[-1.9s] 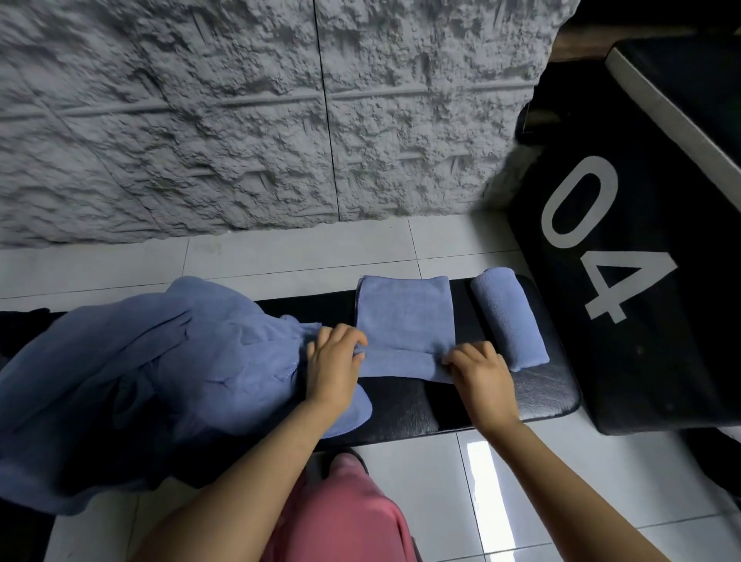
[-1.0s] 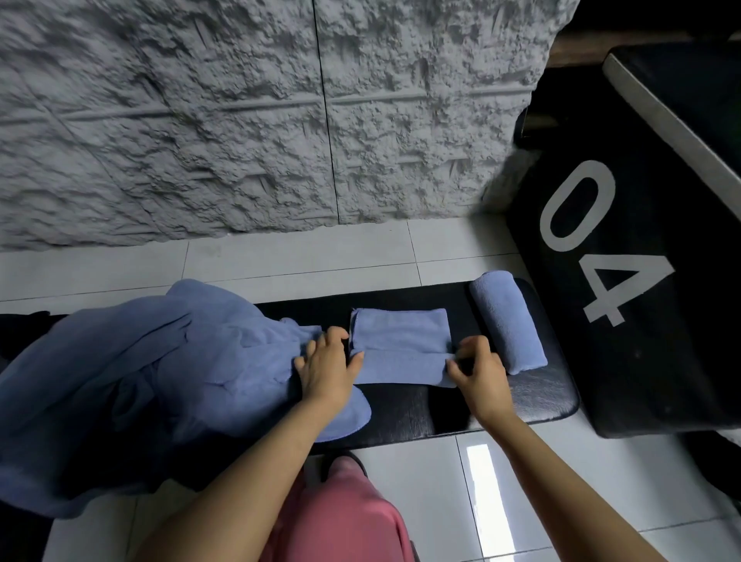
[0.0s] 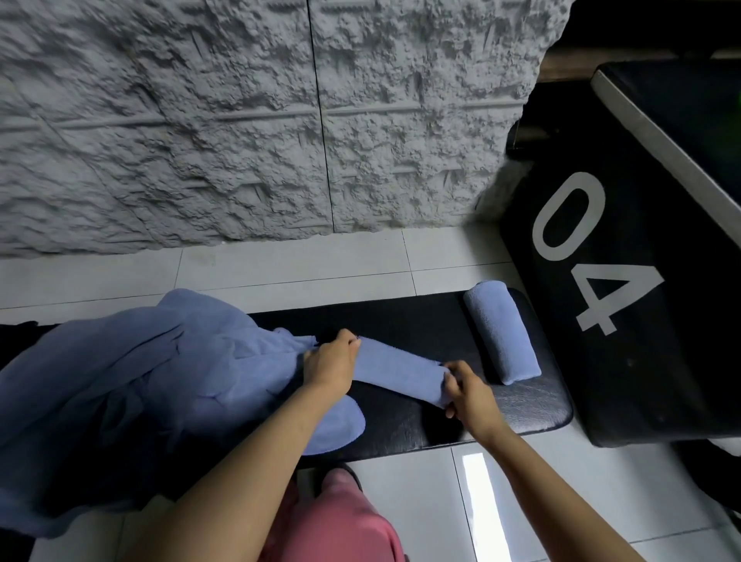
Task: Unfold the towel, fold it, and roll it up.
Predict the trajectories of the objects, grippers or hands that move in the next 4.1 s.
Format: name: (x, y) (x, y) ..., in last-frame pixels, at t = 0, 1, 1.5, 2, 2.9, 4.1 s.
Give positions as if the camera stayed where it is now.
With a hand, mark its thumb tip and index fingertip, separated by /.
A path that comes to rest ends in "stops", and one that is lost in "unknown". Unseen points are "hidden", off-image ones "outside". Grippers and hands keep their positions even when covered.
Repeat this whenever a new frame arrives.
blue towel: (399, 371) (469, 338) (478, 325) (471, 333) (462, 322) (463, 346)
blue towel: hidden hidden hidden (303, 399) (303, 399) (287, 397)
left hand: (352, 338)/(349, 341) (467, 343)/(439, 300) (471, 329)/(454, 305) (374, 351)/(368, 330) (267, 369)/(271, 354) (258, 371)/(260, 345)
right hand: (446, 374)/(439, 374) (506, 350)/(518, 320) (479, 356)/(516, 323) (476, 345)/(504, 306) (473, 361)/(479, 334) (434, 347)/(439, 310)

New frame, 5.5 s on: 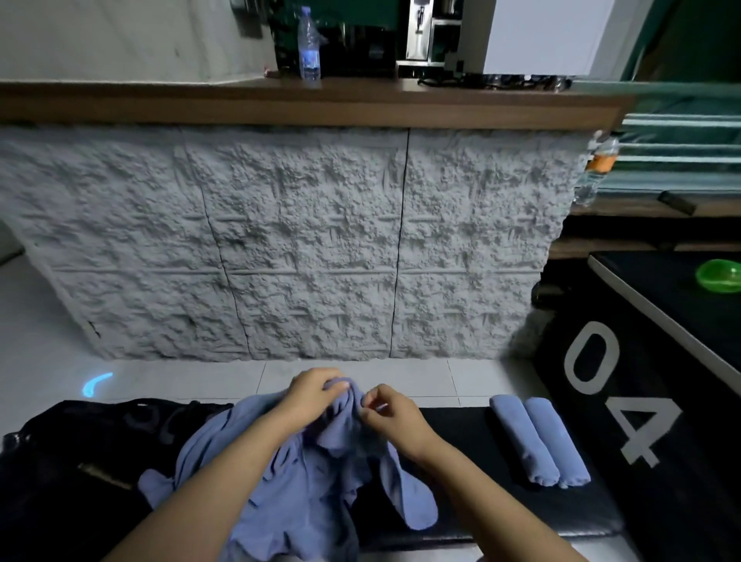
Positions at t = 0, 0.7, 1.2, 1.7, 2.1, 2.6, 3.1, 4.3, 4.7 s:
blue towel: (359, 446) (440, 443) (365, 426) (363, 388) (399, 417) (376, 381) (380, 421) (367, 424) (376, 425)
left hand: (345, 386)/(336, 399) (423, 400)/(405, 383) (389, 312)/(387, 321) (311, 288)/(316, 302) (378, 322)/(383, 312) (312, 293)/(319, 295) (372, 318)/(377, 316) (351, 310)/(355, 311) (368, 319)/(373, 314)
right hand: (360, 413)/(366, 412) (412, 334)/(423, 347) (400, 350)/(399, 351) (415, 327)/(415, 338) (384, 311)/(389, 311) (485, 336)/(484, 336) (375, 338)/(383, 334) (437, 320)/(444, 328) (377, 318)/(386, 320)

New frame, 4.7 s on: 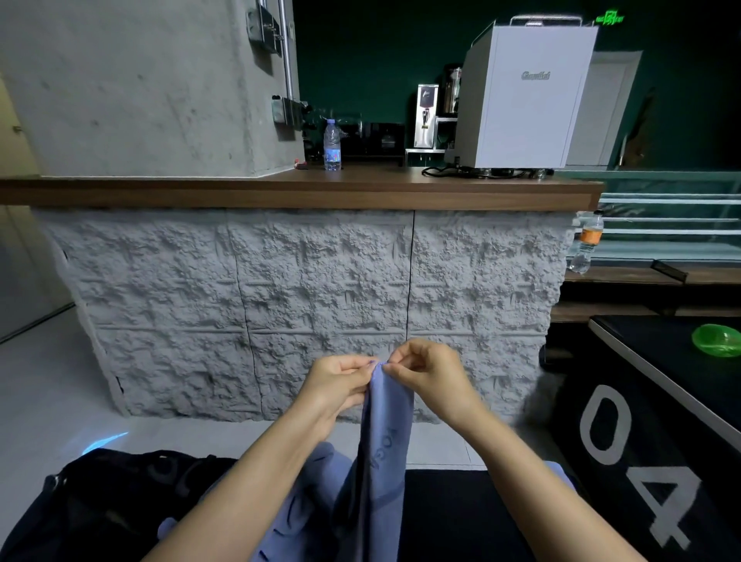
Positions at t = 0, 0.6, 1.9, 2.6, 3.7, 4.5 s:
blue towel: (382, 466) (380, 445) (375, 444) (393, 455) (405, 500) (430, 500)
left hand: (376, 369)/(380, 364) (344, 324)/(345, 320) (293, 352)/(292, 348) (387, 365)/(391, 355) (359, 387)/(360, 381) (391, 532)/(398, 534)
right hand: (383, 367)/(390, 368) (406, 406)/(421, 409) (458, 353)/(464, 362) (420, 353)/(420, 348) (456, 403)/(463, 394) (468, 552)/(466, 543)

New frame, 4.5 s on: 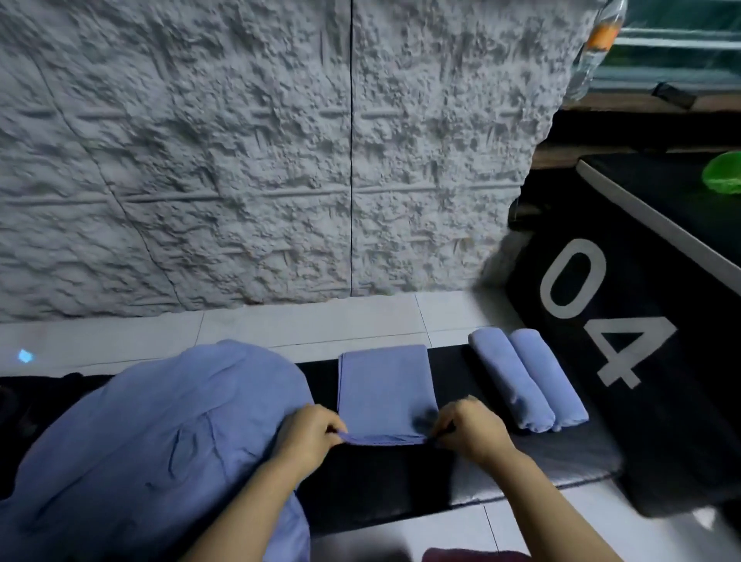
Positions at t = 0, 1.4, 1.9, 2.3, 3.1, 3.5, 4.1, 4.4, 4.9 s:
blue towel: (387, 395) (379, 401) (379, 403) (377, 397) (376, 400) (378, 392) (379, 409) (379, 406) (390, 426)
left hand: (339, 438)/(347, 439) (346, 423)/(338, 412) (359, 431)/(356, 418) (345, 421)/(350, 405) (363, 431)/(355, 412) (346, 419)/(338, 383) (351, 408)/(349, 409) (350, 429)/(353, 394) (352, 408)/(346, 418)
right hand: (434, 446)/(431, 435) (434, 426)/(442, 416) (431, 439)/(426, 428) (435, 426)/(424, 406) (426, 446)/(422, 419) (431, 421)/(428, 393) (431, 415)/(430, 415) (431, 444)/(424, 408) (436, 404)/(442, 403)

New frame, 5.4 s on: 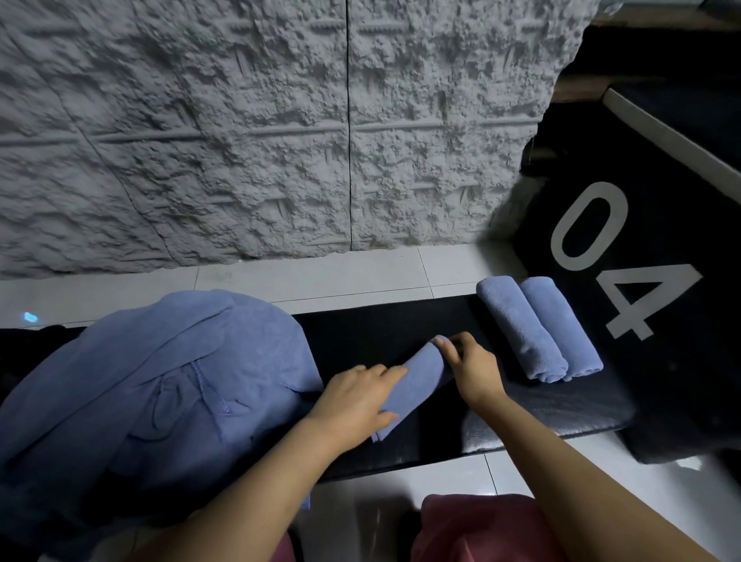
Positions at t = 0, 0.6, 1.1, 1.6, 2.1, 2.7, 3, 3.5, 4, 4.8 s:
blue towel: (411, 386) (509, 329) (520, 340) stops
blue towel: (203, 373) (203, 373) (203, 373) (231, 378) (228, 375) (264, 291) (337, 271) (315, 251) (248, 260) (230, 241)
left hand: (398, 404)/(408, 358) (501, 347)/(469, 317) (473, 328)/(475, 331) (206, 348)/(193, 321) (126, 303)/(119, 307) outside unknown
right hand: (438, 337)/(448, 349) (536, 348)/(545, 333) (511, 348)/(547, 336) (360, 322)/(382, 284) (131, 320)/(148, 311) outside unknown

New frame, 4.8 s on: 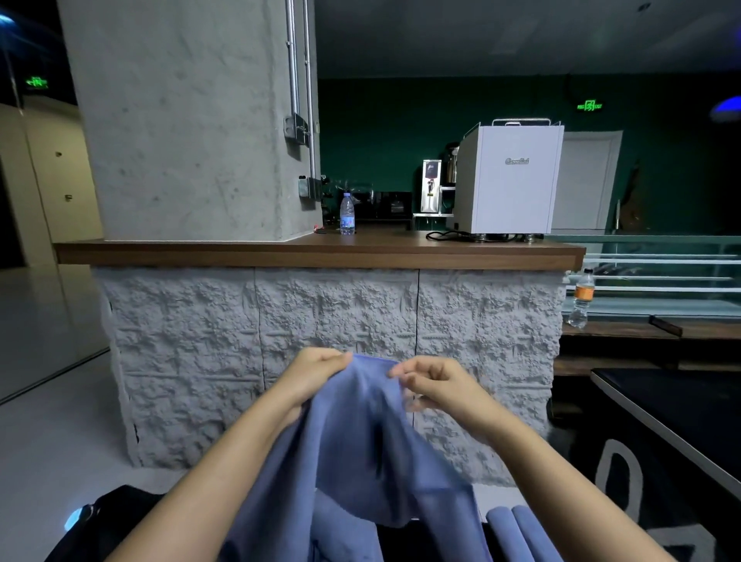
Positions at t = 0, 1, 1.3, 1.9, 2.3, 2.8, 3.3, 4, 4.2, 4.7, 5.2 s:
blue towel: (361, 452) (386, 482) (369, 497) (387, 494) (385, 480) (389, 457) (357, 489) (370, 456) (344, 457) (275, 433) (349, 472)
left hand: (352, 355)/(348, 368) (355, 430)/(346, 433) (376, 414)/(374, 427) (378, 419)/(385, 422) (350, 435)/(338, 440) (329, 374)/(335, 372) (366, 390)/(370, 379) (316, 346)/(319, 338) (273, 342)/(274, 331) (314, 348)/(321, 346) (346, 353)/(354, 349)
right hand: (398, 384)/(390, 380) (406, 382)/(422, 387) (388, 414)/(382, 401) (381, 404)/(386, 417) (436, 367)/(444, 391) (438, 368)/(446, 384) (369, 383)/(375, 382) (421, 418)/(438, 420) (455, 423)/(465, 428) (331, 390)/(331, 376) (347, 385)/(353, 385)

